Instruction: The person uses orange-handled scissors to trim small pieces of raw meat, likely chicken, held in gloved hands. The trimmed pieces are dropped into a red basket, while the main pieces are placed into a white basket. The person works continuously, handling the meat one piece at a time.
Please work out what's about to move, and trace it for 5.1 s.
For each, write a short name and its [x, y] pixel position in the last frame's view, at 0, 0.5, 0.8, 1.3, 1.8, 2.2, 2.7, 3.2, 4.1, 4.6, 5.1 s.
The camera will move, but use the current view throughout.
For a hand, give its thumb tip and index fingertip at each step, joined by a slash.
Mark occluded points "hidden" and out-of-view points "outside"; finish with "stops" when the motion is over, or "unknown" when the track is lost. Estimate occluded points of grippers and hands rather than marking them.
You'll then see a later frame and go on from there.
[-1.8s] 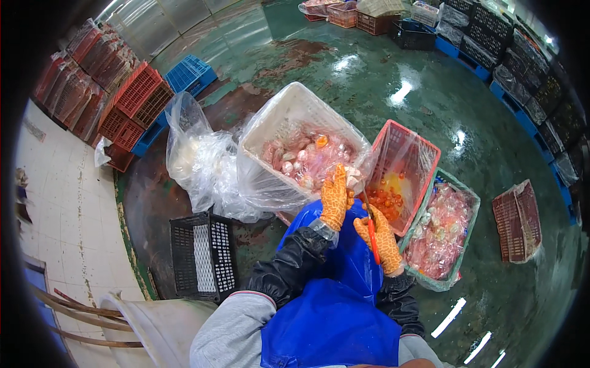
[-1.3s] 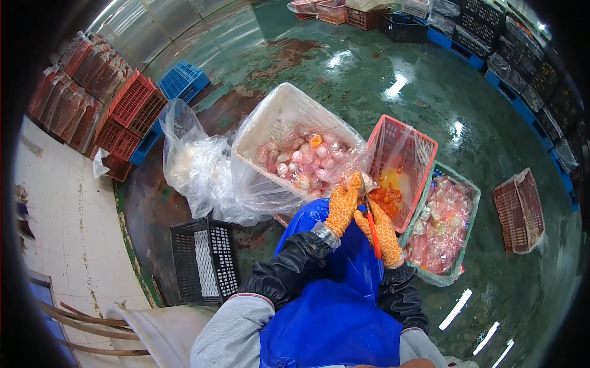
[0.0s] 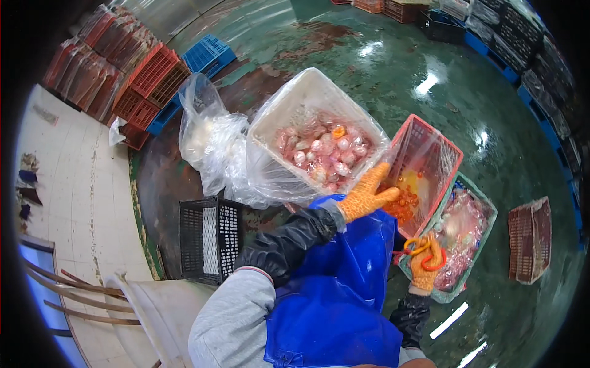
orange-handled scissors: [430, 247] [420, 255] [412, 269] [410, 296] [427, 279] [418, 283] [383, 204] [401, 215] [371, 229] [377, 228] [386, 224]
small orange food piece: hidden [327, 136] [413, 194] hidden hidden hidden hidden hidden hidden hidden hidden
plastic-wrapped pink and white food piece: hidden hidden hidden hidden hidden [325, 136] [368, 179] [376, 206] [362, 181] [374, 191] [374, 188]
left hand: [393, 192]/[384, 164] [326, 139]/[328, 138] [417, 194]/[415, 199] [421, 234]/[422, 226] [347, 160]/[335, 140] [329, 136]/[328, 135] [347, 169]/[359, 169] [382, 208]/[383, 210] [359, 187]/[361, 182] [369, 189]/[372, 187] [372, 174]/[376, 188]
right hand: [427, 243]/[426, 234] [424, 248]/[420, 239] [414, 264]/[412, 259] [418, 291]/[417, 288] [433, 275]/[427, 273] [415, 278]/[415, 272] [383, 208]/[393, 195] [389, 216]/[395, 201] [358, 231]/[368, 213] [364, 226]/[370, 215] [395, 212]/[370, 219]

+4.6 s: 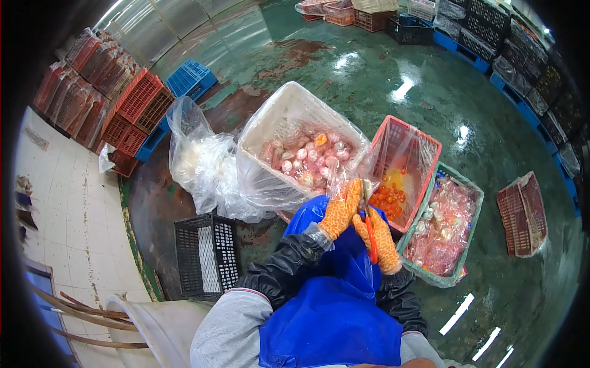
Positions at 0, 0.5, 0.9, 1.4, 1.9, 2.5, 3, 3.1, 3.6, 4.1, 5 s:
orange-handled scissors: [368, 221] [375, 214] [373, 200] [418, 240] [409, 246] [400, 236] [390, 228] [392, 229] [377, 212] [336, 183] [356, 152]
plastic-wrapped pink and white food piece: [360, 186] [360, 184] [368, 172] hidden hidden hidden hidden hidden hidden hidden hidden
plastic-wrapped pink and white food piece: hidden hidden hidden hidden hidden [296, 150] [293, 161] [290, 158] [278, 168] [286, 173] [287, 199]
left hand: [355, 185]/[358, 184] [356, 171]/[361, 184] [366, 174]/[358, 172] [340, 177]/[328, 163] [308, 161]/[305, 155] [289, 146]/[296, 147] [292, 153]/[295, 153] [287, 148]/[290, 148] [273, 154]/[280, 150] [280, 156]/[289, 142] [294, 196]/[304, 178]
right hand: [355, 220]/[359, 210] [382, 201]/[360, 213] [385, 183]/[365, 192] [417, 236]/[416, 226] [412, 241]/[407, 236] [402, 229]/[397, 223] [384, 222]/[381, 215] [387, 224]/[383, 217] [366, 212]/[367, 203] [330, 171]/[326, 170] [348, 158]/[352, 148]

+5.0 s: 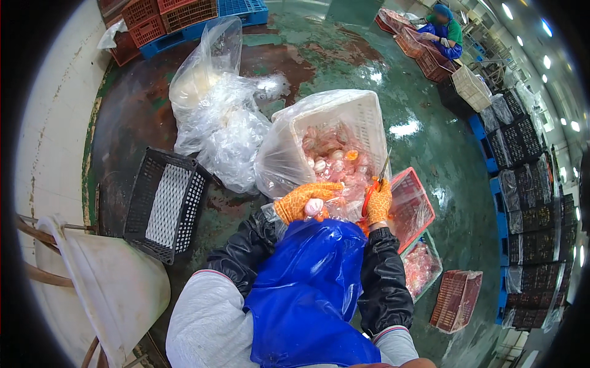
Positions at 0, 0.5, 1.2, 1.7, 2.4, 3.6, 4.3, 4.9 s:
orange-handled scissors: [378, 186] [387, 188] [416, 304] [381, 258] [377, 204] [374, 238] [363, 250] [379, 258]
plastic-wrapped pink and white food piece: [315, 207] [293, 231] [335, 240] [359, 241] [320, 217] [361, 229] [369, 211] [381, 220]
left hand: [327, 210]/[342, 195] [307, 228]/[323, 211] [348, 232]/[357, 215] [350, 287]/[375, 280] [318, 200]/[326, 197] [367, 227]/[361, 238] [368, 206]/[367, 211] [383, 210]/[382, 220]
right hand: [369, 187]/[376, 179] [380, 186]/[382, 183] [410, 294]/[405, 294] [377, 257]/[368, 248] [370, 199]/[384, 191] [367, 236]/[374, 226] [355, 248]/[360, 236] [392, 253]/[366, 249]

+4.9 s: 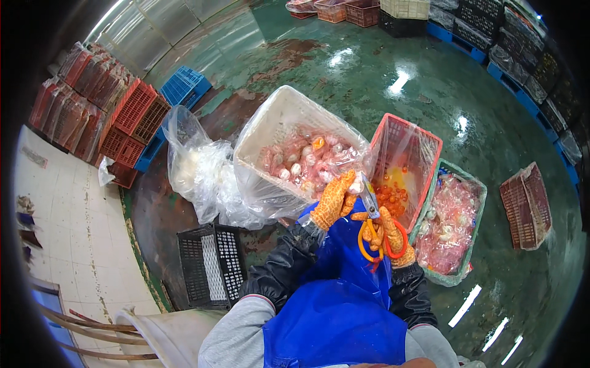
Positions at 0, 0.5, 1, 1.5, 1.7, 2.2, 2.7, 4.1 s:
orange-handled scissors: [375, 221] [380, 206] [426, 232] [411, 243] [408, 239] [389, 208] [386, 215] [371, 218]
plastic-wrapped pink and white food piece: [356, 184] [371, 171] hidden hidden hidden hidden hidden hidden
plastic-wrapped pink and white food piece: hidden hidden [295, 168] [296, 171] [295, 164] [341, 183] [363, 221] [348, 212]
left hand: [352, 174]/[356, 183] [371, 173]/[366, 175] [377, 203]/[369, 175] [296, 174]/[287, 172] [296, 169]/[292, 170] [331, 185]/[335, 177] [353, 218]/[356, 215] [356, 206]/[362, 210]
right hand: [384, 209]/[358, 219] [393, 196]/[368, 203] [418, 231]/[422, 222] [409, 242]/[407, 235] [407, 234]/[404, 227] [375, 208]/[388, 186] [374, 214]/[374, 204] [355, 219]/[357, 212]

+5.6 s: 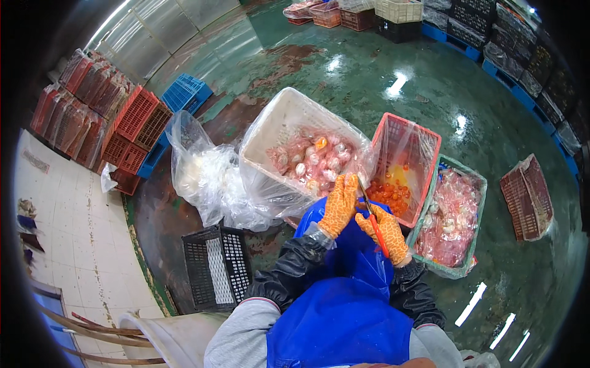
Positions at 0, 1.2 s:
orange-handled scissors: [372, 217] [425, 226]
left hand: [355, 184]/[351, 178] [351, 180]/[341, 167]
right hand: [359, 219]/[363, 206] [432, 216]/[421, 214]

